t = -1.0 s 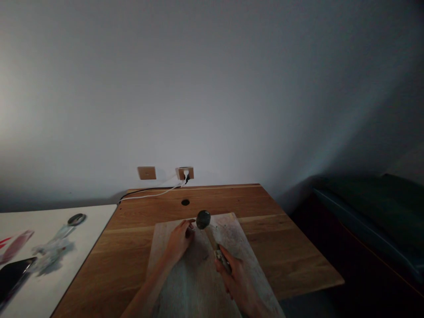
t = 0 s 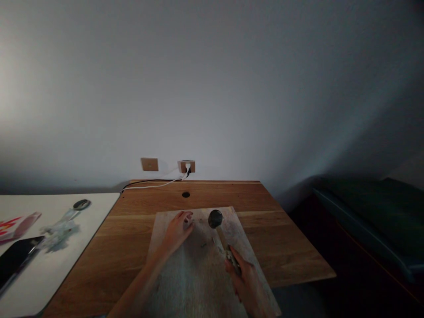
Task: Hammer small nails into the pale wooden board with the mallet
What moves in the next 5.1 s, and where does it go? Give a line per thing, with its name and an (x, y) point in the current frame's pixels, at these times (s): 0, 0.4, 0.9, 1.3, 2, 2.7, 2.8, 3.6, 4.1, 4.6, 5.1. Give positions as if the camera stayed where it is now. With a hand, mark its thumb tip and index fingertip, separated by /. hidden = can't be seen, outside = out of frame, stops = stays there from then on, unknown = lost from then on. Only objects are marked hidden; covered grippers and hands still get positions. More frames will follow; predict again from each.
black-headed mallet with pale handle: (223, 240) (234, 250) (233, 248) (233, 248) (233, 248) (198, 234) (198, 235) (231, 244) (231, 244) (231, 244) (201, 239)
left hand: (191, 226)/(195, 217) (197, 242)/(205, 241) (182, 222)/(190, 220) (184, 221)/(193, 216) (187, 222)/(192, 221) (182, 224)/(188, 217) (182, 224)/(188, 217) (205, 242)/(215, 241) (201, 232)/(208, 232) (180, 223)/(184, 221) (177, 224)/(183, 215)
right hand: (226, 258)/(226, 248) (238, 268)/(236, 257) (238, 268)/(237, 256) (239, 268)/(236, 257) (238, 268)/(237, 257) (201, 250)/(198, 240) (200, 251)/(198, 240) (234, 263)/(231, 255) (235, 262)/(233, 255) (233, 262)/(231, 253) (203, 255)/(200, 251)

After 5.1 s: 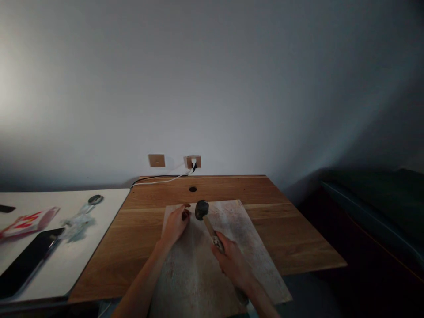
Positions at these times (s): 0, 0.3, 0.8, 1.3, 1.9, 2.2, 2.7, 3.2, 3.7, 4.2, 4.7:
black-headed mallet with pale handle: (210, 230) (200, 226) (199, 226) (239, 235) (241, 237) (241, 236) (223, 233) (193, 227) (204, 229) (292, 229) (292, 229)
pale wooden board: (207, 253) (207, 253) (207, 253) (207, 253) (207, 253) (207, 253) (207, 253) (207, 253) (207, 253) (207, 253) (218, 241)
left hand: (186, 217)/(191, 208) (185, 218)/(189, 208) (185, 218)/(188, 206) (220, 236)/(224, 236) (193, 214)/(197, 213) (180, 215)/(182, 214) (181, 217)/(184, 216) (178, 218)/(182, 207) (178, 219)/(183, 207) (179, 216)/(180, 207) (176, 261)/(178, 246)
right hand: (213, 244)/(209, 240) (203, 241)/(200, 231) (203, 241)/(199, 232) (243, 253)/(239, 244) (246, 253)/(243, 244) (246, 252)/(243, 244) (225, 249)/(223, 241) (197, 242)/(193, 234) (204, 244)/(201, 245) unknown

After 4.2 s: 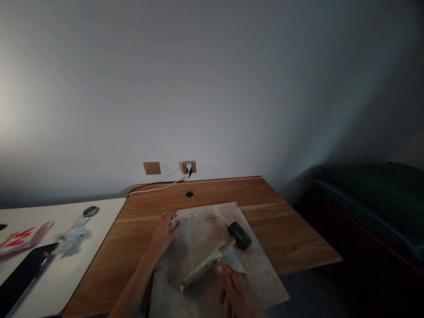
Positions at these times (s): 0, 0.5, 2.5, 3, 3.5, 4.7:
pale wooden board: (206, 251) (213, 244) (269, 235) (269, 235) (268, 233) (199, 250)
left hand: (176, 223)/(177, 214) (173, 269)/(176, 254) (214, 242)/(215, 245) (214, 243)/(216, 246) (255, 270)/(254, 248) (151, 277)/(160, 269)

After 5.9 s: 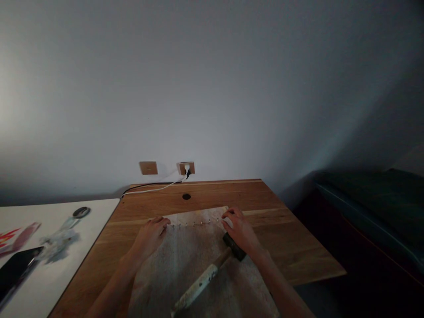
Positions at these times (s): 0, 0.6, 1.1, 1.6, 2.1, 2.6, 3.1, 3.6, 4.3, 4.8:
right hand: (225, 221)/(222, 219) (220, 217)/(216, 219) (213, 218)/(211, 220) (211, 220)/(209, 222) (211, 218)/(206, 218) (210, 219)/(205, 220) (210, 220)/(207, 221) (210, 220)/(207, 222) (204, 220)/(202, 222) (201, 222)/(201, 223)

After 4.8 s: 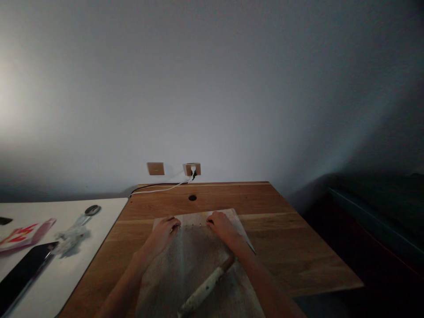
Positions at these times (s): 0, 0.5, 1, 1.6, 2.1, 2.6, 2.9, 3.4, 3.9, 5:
left hand: (175, 227)/(180, 230) (177, 227)/(182, 225) (179, 229)/(183, 228) (182, 224)/(182, 227) (184, 226)/(186, 230) (183, 226)/(188, 229) (183, 226)/(188, 229) (183, 220)/(182, 225) (179, 232)/(181, 236) (193, 243)/(195, 248)
right hand: (208, 223)/(207, 225) (208, 222)/(204, 225) (201, 224)/(200, 227) (199, 225)/(199, 227) (201, 225)/(197, 228) (194, 224)/(192, 228) (193, 224)/(192, 227) (194, 225)/(192, 227) (195, 224)/(192, 229) (200, 241)/(196, 246)

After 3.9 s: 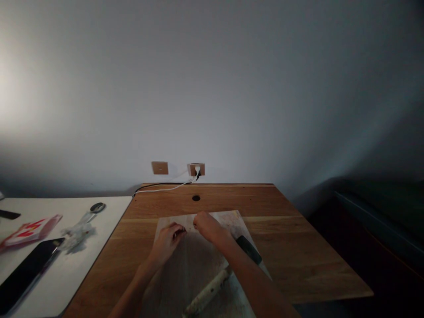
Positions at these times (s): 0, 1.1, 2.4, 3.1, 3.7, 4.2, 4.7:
pale wooden board: (205, 269) (205, 269) (205, 269) (205, 269) (207, 265) (156, 256) (155, 256)
bunch of small nails: hidden (201, 245) (198, 244) (172, 244) (146, 244) stops
left hand: (183, 233)/(185, 236) (198, 244)/(199, 249) (198, 229)/(197, 240) (205, 263)/(217, 248) outside/(158, 294) (90, 299)/(105, 279) (80, 298)/(97, 274)
right hand: (199, 225)/(196, 229) (204, 242)/(201, 247) (213, 235)/(206, 231) (250, 269)/(240, 261) (261, 273)/(260, 262) (207, 284)/(203, 263) (206, 284)/(202, 264)

